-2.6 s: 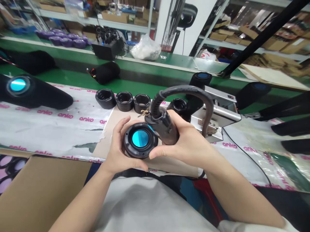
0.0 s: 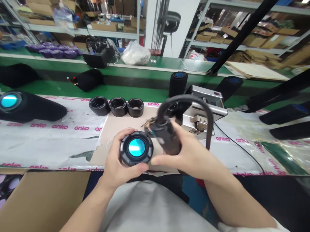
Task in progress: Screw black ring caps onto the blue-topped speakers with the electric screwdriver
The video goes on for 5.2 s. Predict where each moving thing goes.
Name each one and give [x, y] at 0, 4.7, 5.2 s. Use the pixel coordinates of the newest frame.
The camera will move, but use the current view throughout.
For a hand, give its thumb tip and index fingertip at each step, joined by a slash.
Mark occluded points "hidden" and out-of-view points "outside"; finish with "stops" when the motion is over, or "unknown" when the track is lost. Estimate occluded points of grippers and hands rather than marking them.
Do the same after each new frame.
blue-topped black speaker: [137, 148] [187, 131] [183, 140]
black ring cap: [137, 149] [186, 130] [184, 131]
left hand: [149, 165]/[133, 131] [202, 156]/[181, 117] [201, 149]/[182, 122]

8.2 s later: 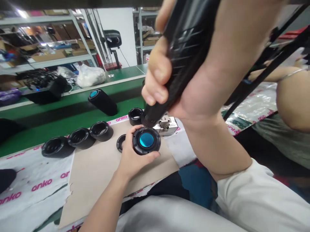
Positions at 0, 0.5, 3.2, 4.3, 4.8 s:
black electric screwdriver: [182, 55] hidden [156, 138] [124, 140] [94, 150]
blue-topped black speaker: [147, 140] [148, 140] hidden [91, 173] [91, 170]
black ring cap: [123, 143] [123, 143] [123, 143] [120, 148] [81, 172]

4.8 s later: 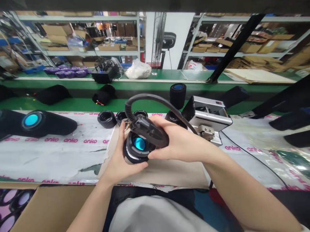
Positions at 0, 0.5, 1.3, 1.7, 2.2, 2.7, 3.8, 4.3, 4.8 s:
black electric screwdriver: [151, 132] [145, 134] [184, 148] [192, 145] [187, 143] [187, 143] [188, 141] outside [287, 103]
blue-topped black speaker: [138, 147] [138, 147] [160, 151] [165, 149] [164, 149] [164, 149] [165, 149] [182, 152] [191, 150]
black ring cap: [139, 144] [137, 147] [164, 151] [170, 148] [169, 148] [168, 149] [171, 148] [188, 152] [197, 149]
left hand: [148, 160]/[124, 119] [149, 161]/[127, 124] [168, 167]/[135, 140] [175, 164]/[143, 129] [174, 164]/[143, 128] [174, 164]/[149, 130] [177, 166]/[160, 131] [188, 161]/[178, 132] [199, 161]/[187, 131]
right hand: [149, 156]/[140, 129] [148, 159]/[134, 126] [164, 173]/[170, 132] [172, 164]/[178, 129] [173, 164]/[175, 129] [172, 163]/[175, 130] [181, 160]/[180, 128] outside [285, 87]/[254, 107]

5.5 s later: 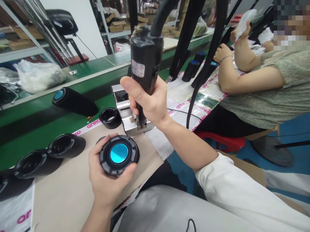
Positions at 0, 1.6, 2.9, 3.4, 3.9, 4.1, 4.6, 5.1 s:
black electric screwdriver: [145, 74] hidden hidden hidden [146, 24] [144, 67] [142, 73] [140, 75]
blue-topped black speaker: [120, 154] [120, 153] [122, 150] [121, 162] [119, 153] stops
left hand: [135, 159]/[108, 138] [134, 156]/[110, 137] [136, 155]/[109, 137] [134, 154]/[119, 142] [133, 158]/[109, 137] stops

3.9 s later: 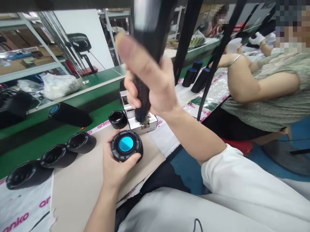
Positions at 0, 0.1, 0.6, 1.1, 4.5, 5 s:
black electric screwdriver: [148, 55] [147, 77] [146, 81] [144, 82] [169, 142] [141, 138]
blue-topped black speaker: hidden hidden hidden hidden [40, 124] [30, 125]
right hand: [108, 51]/[132, 78] [121, 67]/[141, 88] [128, 70]/[141, 90] [128, 67]/[139, 88] [160, 131]/[161, 137] [127, 149]/[133, 139]

